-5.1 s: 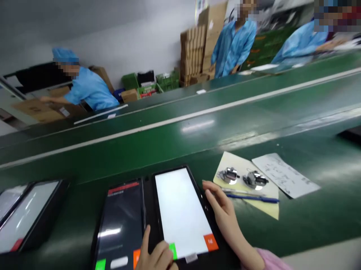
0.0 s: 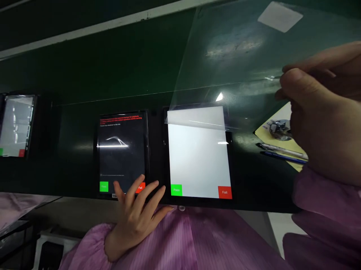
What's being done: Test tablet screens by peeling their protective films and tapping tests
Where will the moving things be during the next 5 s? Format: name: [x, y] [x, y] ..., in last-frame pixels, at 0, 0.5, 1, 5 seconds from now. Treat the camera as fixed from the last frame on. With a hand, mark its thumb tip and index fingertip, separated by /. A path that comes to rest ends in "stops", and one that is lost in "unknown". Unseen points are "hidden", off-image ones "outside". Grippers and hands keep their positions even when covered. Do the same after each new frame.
clear protective film: [237, 67] [195, 161] stops
left hand: [167, 201]/[166, 190] [105, 183]/[84, 172] [79, 182]/[72, 170] [96, 126]/[99, 115]
right hand: [275, 70]/[273, 76] [218, 229]/[200, 197] [233, 202]/[218, 185] unknown

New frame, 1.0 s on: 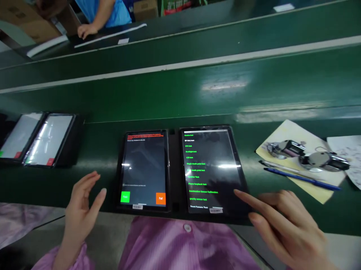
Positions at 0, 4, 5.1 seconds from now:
left hand: [103, 190]/[97, 178] [125, 140]/[127, 132] [153, 154]/[157, 144]

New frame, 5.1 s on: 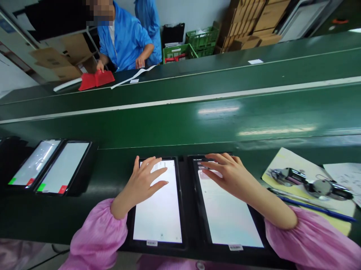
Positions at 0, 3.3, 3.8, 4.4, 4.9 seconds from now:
black tray with two tablets: [189, 202] [221, 129] [239, 116] [259, 116] [259, 116]
black tray with two tablets: [50, 167] [46, 164] [112, 174] [211, 189] [211, 189]
left hand: [165, 181]/[167, 171] [73, 165]/[81, 164] unknown
right hand: [205, 167]/[201, 165] [203, 150]/[199, 151] [224, 135]/[227, 131] [359, 207]/[346, 180] [314, 221]/[318, 199]

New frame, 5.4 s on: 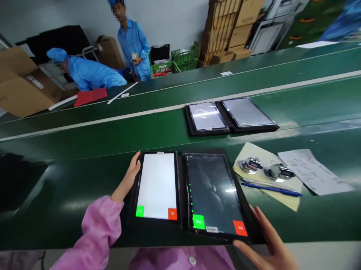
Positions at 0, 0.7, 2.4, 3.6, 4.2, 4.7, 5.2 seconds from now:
black tray with two tablets: [182, 192] [174, 194] stops
clear protective film: [158, 185] [158, 185] [122, 225] [147, 146] [135, 150] [136, 152] [141, 161]
left hand: [140, 161]/[140, 154] [162, 161]/[163, 165] [85, 234]/[95, 238] [132, 156]/[131, 155] [128, 162]/[127, 160] [126, 172]/[125, 171] [124, 183]/[127, 181]
right hand: [236, 236]/[252, 207] [210, 211]/[199, 194] [158, 252]/[159, 249] [159, 149]/[164, 140] [207, 236]/[195, 245] [198, 234]/[186, 252] unknown

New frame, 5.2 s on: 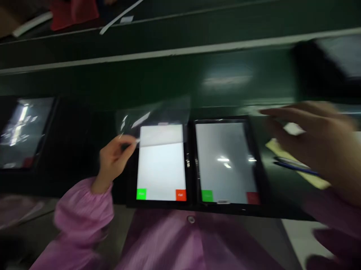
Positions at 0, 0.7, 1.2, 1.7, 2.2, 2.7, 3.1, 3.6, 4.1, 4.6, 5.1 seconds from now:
clear protective film: [158, 121] [165, 159] stops
clear protective film: [226, 163] [232, 164] [232, 197] [221, 167] [221, 120] [225, 111] [229, 118] [239, 134] [238, 166] stops
left hand: [134, 146]/[137, 144] [187, 153]/[188, 143] [259, 242]/[258, 232] [200, 138]/[206, 145] [203, 190]/[195, 181] [204, 207]/[201, 201] [200, 206]/[200, 200] [170, 206]/[175, 195] [141, 200]/[124, 173] [144, 208]/[135, 186] [144, 197]/[138, 175]

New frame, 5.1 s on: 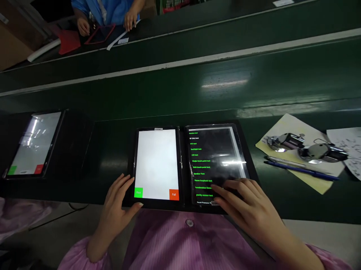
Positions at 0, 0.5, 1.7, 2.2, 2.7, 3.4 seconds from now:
black tray with two tablets: [184, 167] [184, 167] [180, 147] [181, 147] [179, 148] [178, 169]
left hand: [138, 199]/[132, 178] [134, 181]/[121, 155] [133, 121]/[140, 125] [131, 124]/[140, 129] [130, 123]/[140, 128] [133, 187]/[123, 168]
right hand: [218, 192]/[213, 185] [238, 134]/[235, 121] unknown

